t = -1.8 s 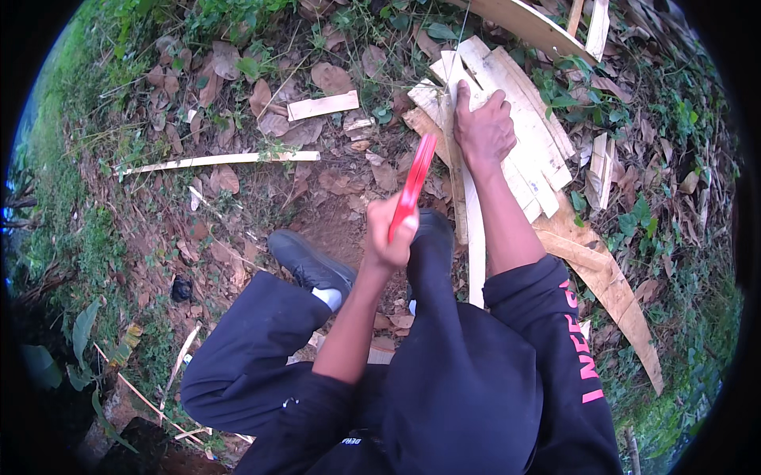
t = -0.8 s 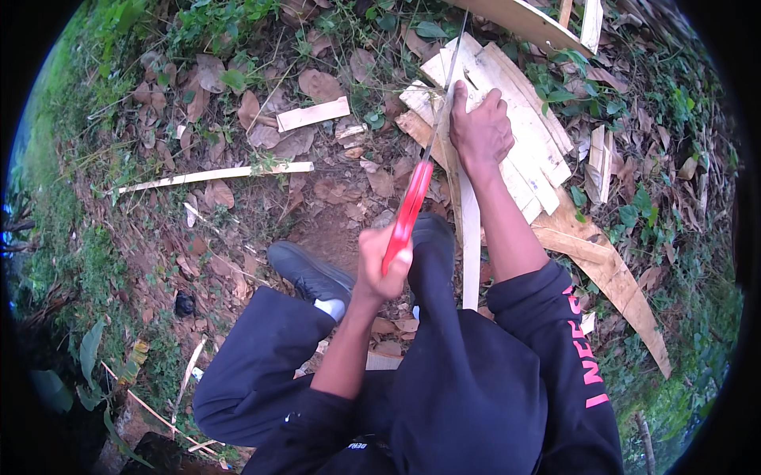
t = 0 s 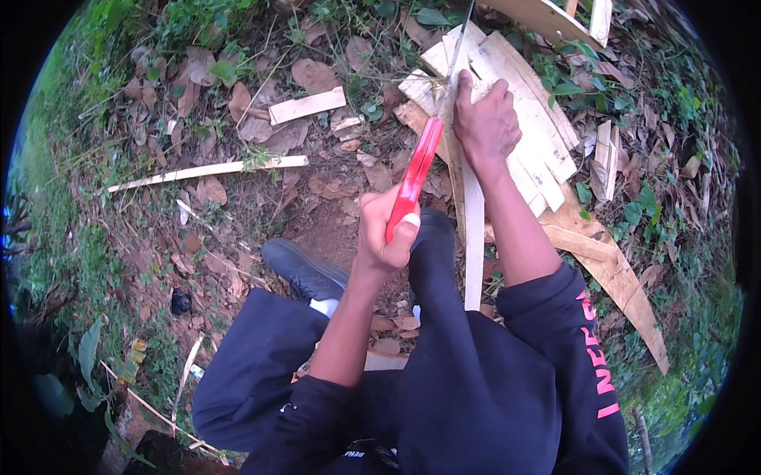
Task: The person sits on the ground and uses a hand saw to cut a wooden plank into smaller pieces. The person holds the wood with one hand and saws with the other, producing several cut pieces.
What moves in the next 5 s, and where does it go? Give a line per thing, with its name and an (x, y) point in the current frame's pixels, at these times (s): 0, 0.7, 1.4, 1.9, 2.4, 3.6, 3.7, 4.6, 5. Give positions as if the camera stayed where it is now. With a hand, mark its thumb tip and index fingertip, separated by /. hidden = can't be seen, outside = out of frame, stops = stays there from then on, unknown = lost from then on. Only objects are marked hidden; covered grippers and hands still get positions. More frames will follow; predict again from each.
red-handled hand saw: (439, 113) (432, 133) (424, 142) (412, 192) (426, 133) (429, 140) (434, 134) (423, 157) (417, 168)
left hand: (415, 218)/(409, 222) (412, 246)/(404, 247) (406, 248)/(402, 249) (389, 293)/(387, 289) (407, 239)/(402, 241) (411, 250)/(406, 247) (412, 245)/(410, 240) (397, 263)/(393, 263) (395, 278)/(386, 273)

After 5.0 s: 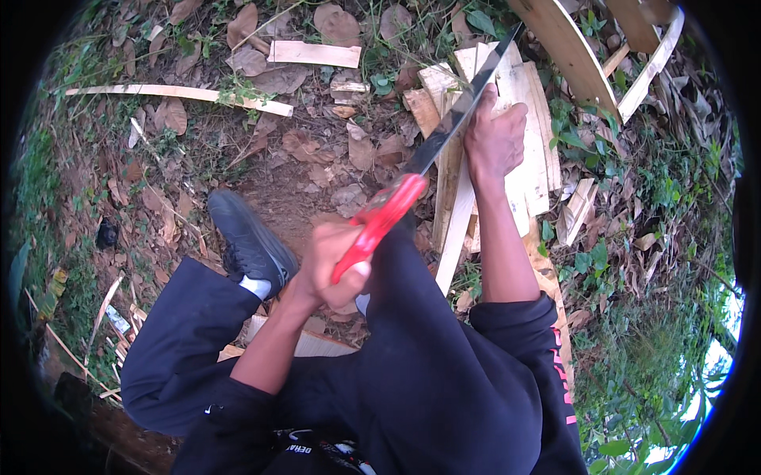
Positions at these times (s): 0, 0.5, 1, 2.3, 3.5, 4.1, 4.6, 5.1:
red-handled hand saw: (424, 160) (458, 116) (428, 149) (446, 133) (415, 192) (442, 151) (446, 152) (429, 166)
long narrow wooden strip: (465, 192) (465, 192) (460, 188) (459, 188) (461, 188) (463, 188) (462, 177) (463, 175)
left hand: (369, 270)/(356, 260) (410, 222)/(396, 224) (391, 261)/(378, 256) (402, 241)/(385, 242) (387, 281)/(377, 276) (394, 268)/(381, 266) (392, 263)/(383, 261) (380, 287)/(367, 282)
right hand: (486, 86)/(505, 116) (486, 83)/(504, 113) (483, 87)/(503, 115) (480, 86)/(501, 113) (484, 85)/(504, 113) (486, 86)/(505, 113) (488, 84)/(504, 113) (486, 83)/(496, 91)

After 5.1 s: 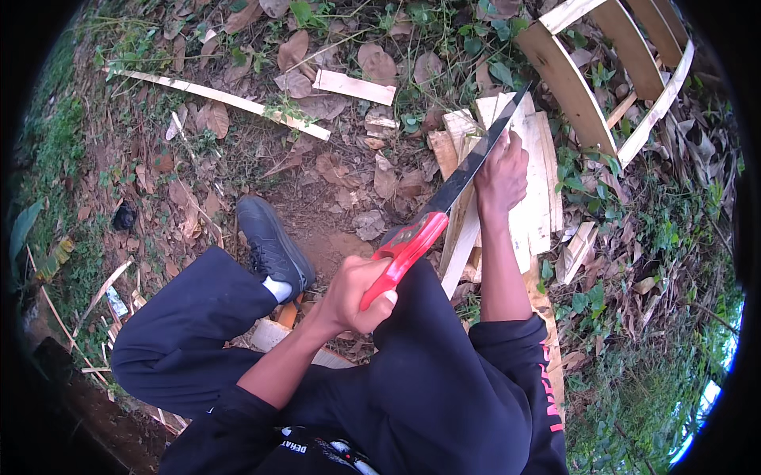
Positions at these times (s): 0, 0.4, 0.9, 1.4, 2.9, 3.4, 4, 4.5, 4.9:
red-handled hand saw: (445, 198) (440, 210) (450, 187) (439, 210) (467, 163) (472, 173) (457, 209) (481, 181) (471, 199)
long narrow wooden strip: (473, 211) (471, 217) (467, 220) (471, 217) (456, 212) (455, 212) (461, 213) (462, 211) (474, 211)
left hand: (391, 298)/(381, 292) (383, 307)/(374, 303) (398, 287)/(389, 284) (395, 296)/(381, 292) (409, 260)/(393, 266) (423, 256)/(407, 267) (410, 297)/(396, 300) (431, 292)/(412, 298) (433, 287)/(420, 291)
right hand: (501, 130)/(509, 138) (499, 129)/(504, 142) (499, 129)/(503, 142) (499, 130)/(503, 145) (492, 126)/(494, 138) (495, 126)/(495, 140) (499, 127)/(501, 138) stops

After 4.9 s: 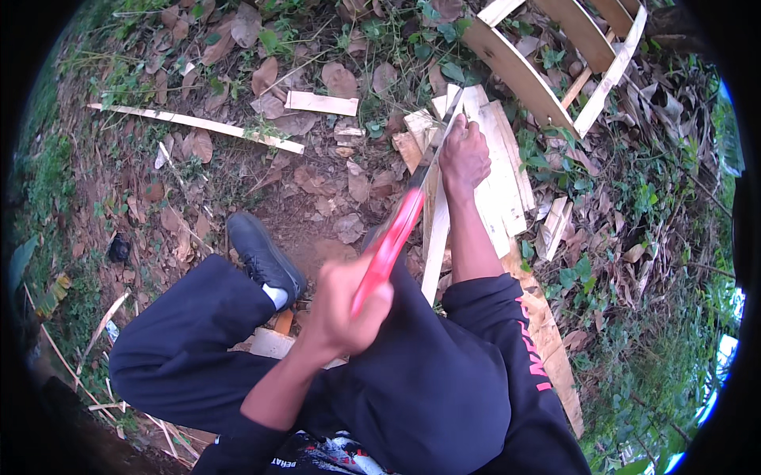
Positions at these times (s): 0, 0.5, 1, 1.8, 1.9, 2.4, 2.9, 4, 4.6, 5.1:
red-handled hand saw: (420, 178) (430, 139) (421, 171) (452, 115) (418, 166) (455, 117) (433, 161) (451, 121) (433, 122) (430, 156)
long narrow wooden strip: (441, 202) (437, 212) (439, 206) (428, 206) (423, 205) (424, 205) (425, 211) (425, 206) (423, 198) (429, 202)
left hand: (398, 260)/(389, 268) (413, 233)/(398, 244) (404, 246)/(392, 258) (403, 198)/(394, 223) (381, 242)/(374, 267) (413, 201)/(401, 222) (402, 227)/(393, 246) (411, 208)/(394, 221) (389, 217)/(369, 232) (405, 230)/(388, 253)

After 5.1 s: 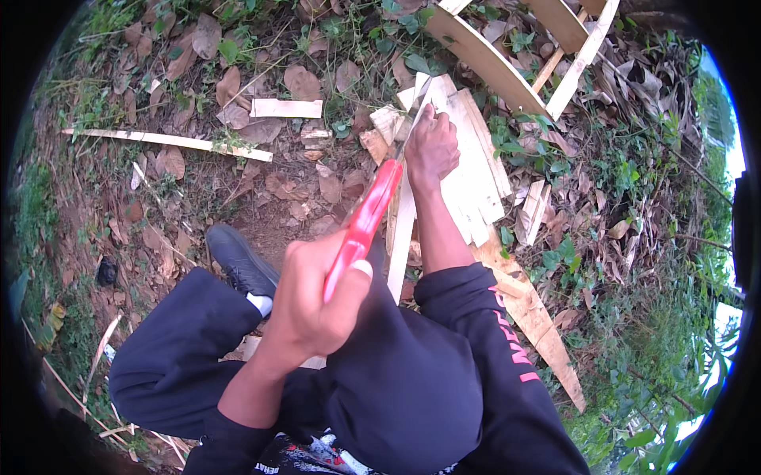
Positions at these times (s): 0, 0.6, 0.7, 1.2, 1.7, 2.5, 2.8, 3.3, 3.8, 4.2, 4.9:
red-handled hand saw: (396, 158) (391, 161) (411, 123) (388, 165) (410, 110) (397, 123) (404, 123) (392, 156) (403, 99) (412, 101) (245, 97)
long narrow wooden strip: (407, 196) (409, 195) (408, 197) (411, 197) (403, 198) (405, 196) (408, 197) (410, 190) (398, 194) (394, 194) (399, 170)
left hand: (375, 236)/(361, 259) (377, 226)/(365, 248) (393, 193)/(381, 215) (362, 239)/(362, 254) (384, 199)/(368, 220) (368, 195)/(356, 221) (377, 203)/(366, 222) (356, 246)/(348, 261) (378, 183)/(364, 207) (384, 167)/(369, 191) (225, 198)/(201, 189)
right hand: (428, 110)/(434, 121) (428, 109)/(434, 121) (426, 107)/(432, 119) (429, 108)/(436, 121) (425, 106)/(432, 116) (423, 106)/(431, 117) (423, 103)/(428, 117) (427, 105)/(434, 118) (419, 101)/(427, 114) (414, 105)/(423, 114) (391, 117)/(413, 98)

